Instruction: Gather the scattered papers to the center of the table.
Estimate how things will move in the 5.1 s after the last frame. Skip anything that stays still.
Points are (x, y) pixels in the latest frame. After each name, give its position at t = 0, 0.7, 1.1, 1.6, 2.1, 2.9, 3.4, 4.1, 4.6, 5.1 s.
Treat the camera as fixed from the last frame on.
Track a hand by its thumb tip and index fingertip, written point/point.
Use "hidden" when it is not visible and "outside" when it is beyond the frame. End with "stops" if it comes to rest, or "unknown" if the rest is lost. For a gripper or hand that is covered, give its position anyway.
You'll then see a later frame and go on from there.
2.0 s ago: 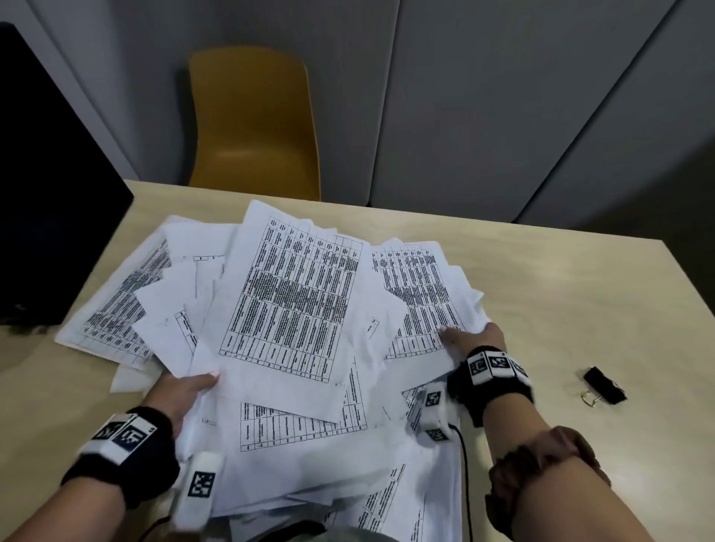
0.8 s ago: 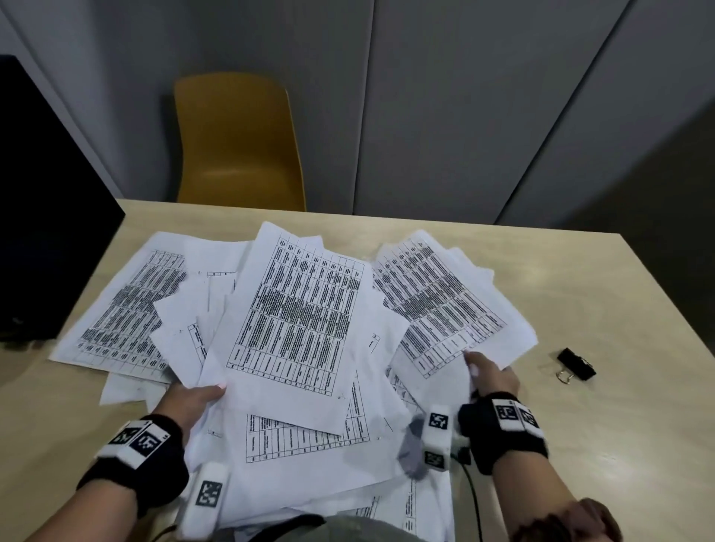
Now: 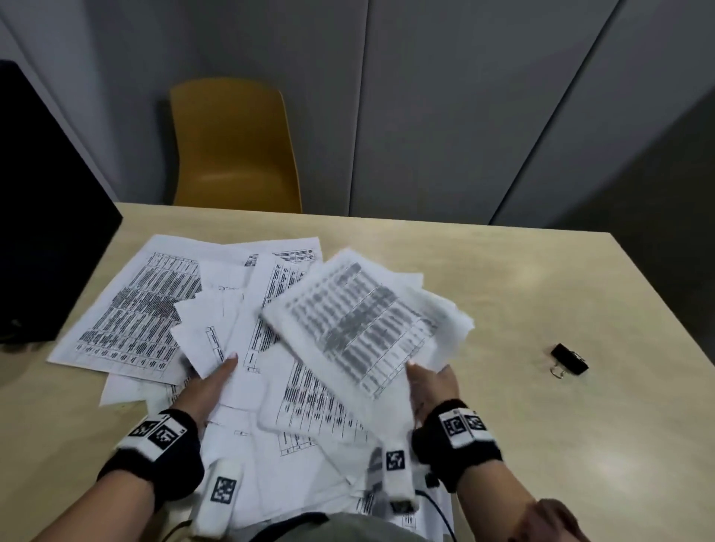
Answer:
large stack of printed papers: (296, 391) (274, 361) (270, 363) (260, 362) (258, 360) (282, 374) (296, 383) (309, 361) (327, 349) (351, 344)
thick bunch of printed papers: (406, 399) (406, 399) (417, 338) (411, 325) (421, 362) (458, 238) (346, 373) hidden hidden hidden
left hand: (244, 349)/(236, 360) (226, 386)/(213, 393) (224, 389)/(219, 397) (205, 393)/(207, 390) (203, 390)/(197, 391) (220, 401)/(214, 392) (227, 395)/(222, 393) (243, 382)/(236, 367) (259, 345)/(249, 352) (296, 368)/(291, 347)
right hand: (405, 365)/(409, 355) (409, 388)/(427, 370) (397, 402)/(402, 385) (392, 378)/(411, 360) (438, 363)/(452, 359) (509, 274)/(525, 282) (415, 343)/(426, 343) (391, 340)/(411, 329) (406, 368)/(398, 350) (397, 391)/(406, 390)

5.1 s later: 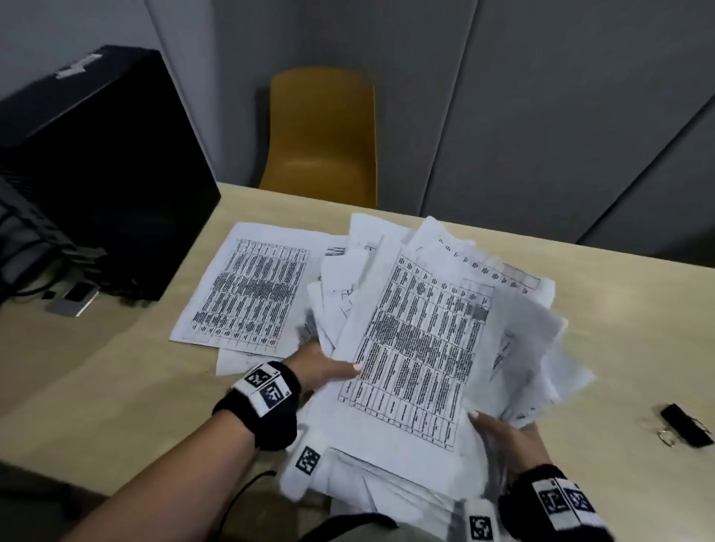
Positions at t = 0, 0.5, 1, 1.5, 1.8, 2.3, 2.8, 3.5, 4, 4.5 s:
large stack of printed papers: (425, 358) (501, 347) (494, 352) (493, 353) (493, 355) (488, 354) (486, 358) (499, 361) (469, 400) (418, 379)
few loose printed sheets: (255, 293) (279, 293) (327, 321) (343, 321) (350, 325) (338, 355) (343, 438) (307, 312) (336, 268) hidden
left hand: (368, 372)/(364, 349) (300, 351)/(280, 320) (324, 348)/(290, 305) (345, 340)/(304, 284) (340, 346)/(318, 297) (356, 332)/(346, 295) (366, 362)/(347, 339) (260, 310)/(258, 292) (272, 283)/(269, 267) (337, 362)/(335, 335)
right hand: (468, 417)/(478, 418) (511, 412)/(501, 438) (500, 418)/(491, 434) (504, 414)/(495, 427) (504, 415)/(490, 425) (501, 420)/(488, 430) (502, 415)/(490, 428) (524, 418)/(545, 443) (505, 420)/(517, 428) (499, 367)/(489, 392)

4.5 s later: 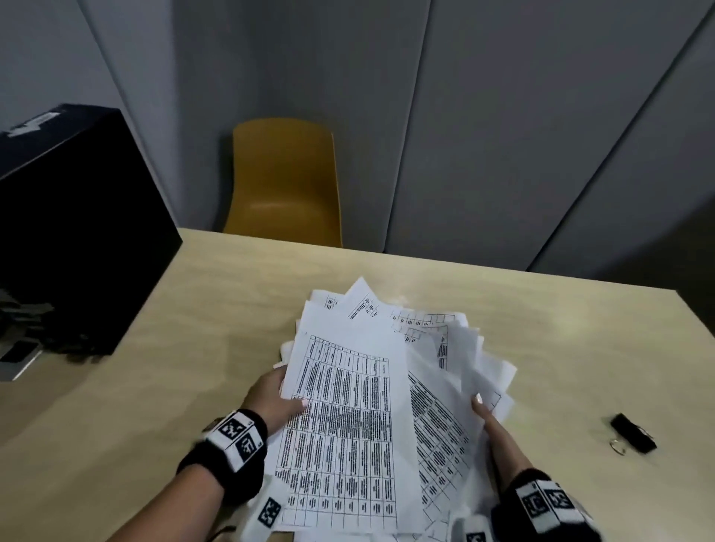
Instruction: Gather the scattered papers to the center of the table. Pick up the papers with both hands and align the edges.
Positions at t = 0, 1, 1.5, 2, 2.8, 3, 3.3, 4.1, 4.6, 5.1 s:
large stack of printed papers: (385, 413) (436, 393) (462, 390) (488, 387) (380, 404) (376, 399) (370, 402) (385, 309) (373, 313) (370, 327)
left hand: (304, 404)/(302, 375) (292, 371)/(268, 349) (335, 408)/(356, 369) (320, 418)/(307, 422) (329, 431)/(320, 429) (305, 436)/(310, 430) (315, 427)/(305, 417) (325, 329)/(317, 320) (323, 331)/(300, 306) (302, 328)/(290, 314)
right hand: (459, 393)/(455, 420) (484, 449)/(482, 444) unknown

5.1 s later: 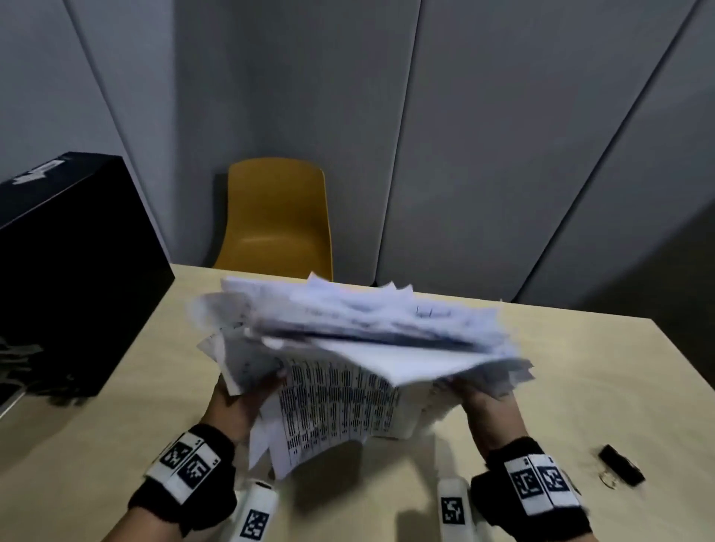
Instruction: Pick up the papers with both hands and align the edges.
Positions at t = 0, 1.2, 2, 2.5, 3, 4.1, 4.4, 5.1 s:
large stack of printed papers: (357, 363) (365, 350) (355, 382) (356, 371) (351, 369) (364, 363) (370, 359) (364, 333)
left hand: (291, 366)/(280, 352) (292, 373)/(284, 348) (272, 381)/(275, 346) (284, 383)/(269, 349) (282, 376)/(263, 328) (250, 367)/(257, 352) (266, 378)/(239, 324) (313, 353)/(303, 339)
right hand: (445, 378)/(449, 354) (449, 387)/(451, 361) (467, 393)/(456, 361) (453, 408)/(446, 356) (427, 408)/(454, 324) (438, 347)/(443, 326) (436, 344)/(434, 327) (430, 367)/(453, 297)

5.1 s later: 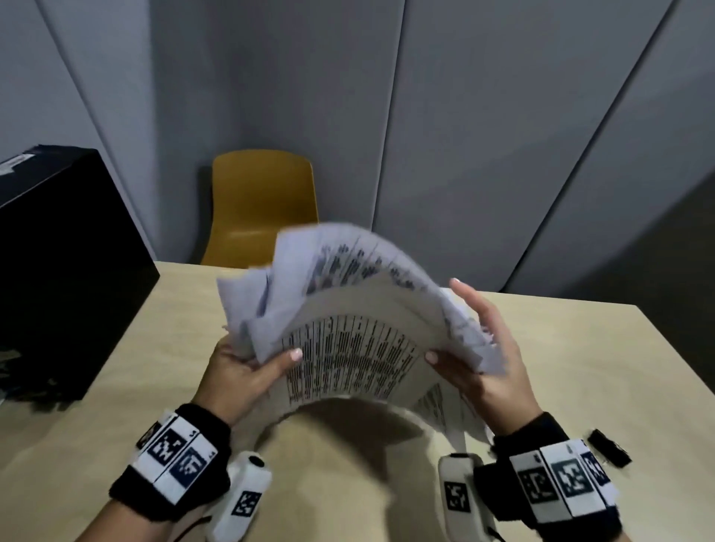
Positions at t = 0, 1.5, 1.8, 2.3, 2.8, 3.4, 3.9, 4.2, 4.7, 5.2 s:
large stack of printed papers: (357, 330) (352, 355) (353, 352) (348, 360) (346, 353) (347, 357) (347, 371) (356, 327) (368, 325) (365, 336)
left hand: (306, 351)/(295, 337) (274, 351)/(289, 342) (280, 347)/(280, 336) (265, 354)/(274, 344) (268, 351)/(261, 332) (274, 358)/(267, 325) (272, 349)/(269, 337) (281, 342)/(277, 330) (266, 313)/(241, 280) (256, 374)/(264, 365)
right hand: (426, 362)/(448, 291) (462, 327)/(477, 303) (482, 334)/(485, 322) (509, 238)/(474, 224) (397, 233)/(375, 189) (425, 375)/(457, 297) (416, 338)/(416, 320) (396, 368)/(406, 342) (414, 352)/(427, 328) (418, 345)/(425, 334)

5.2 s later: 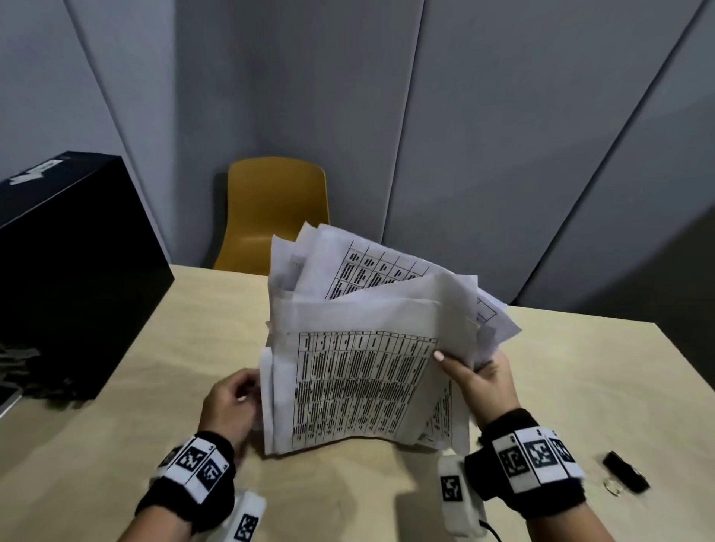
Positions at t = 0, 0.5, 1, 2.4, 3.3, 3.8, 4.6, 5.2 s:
large stack of printed papers: (374, 346) (368, 354) (375, 354) (362, 355) (351, 357) (359, 358) (370, 385) (383, 358)
left hand: (265, 381)/(273, 372) (310, 359)/(297, 309) (315, 348)/(322, 336) (295, 355)/(305, 334) (299, 338)/(302, 320) (306, 353)/(305, 327) (305, 342)/(313, 332) (330, 367)/(323, 345)
right hand: (428, 358)/(436, 346) (431, 367)/(432, 357) (435, 367)/(446, 345) (496, 298)/(487, 290) (453, 354)/(454, 351) (460, 263)/(435, 262) (435, 365)/(443, 347) (434, 384)/(449, 367)

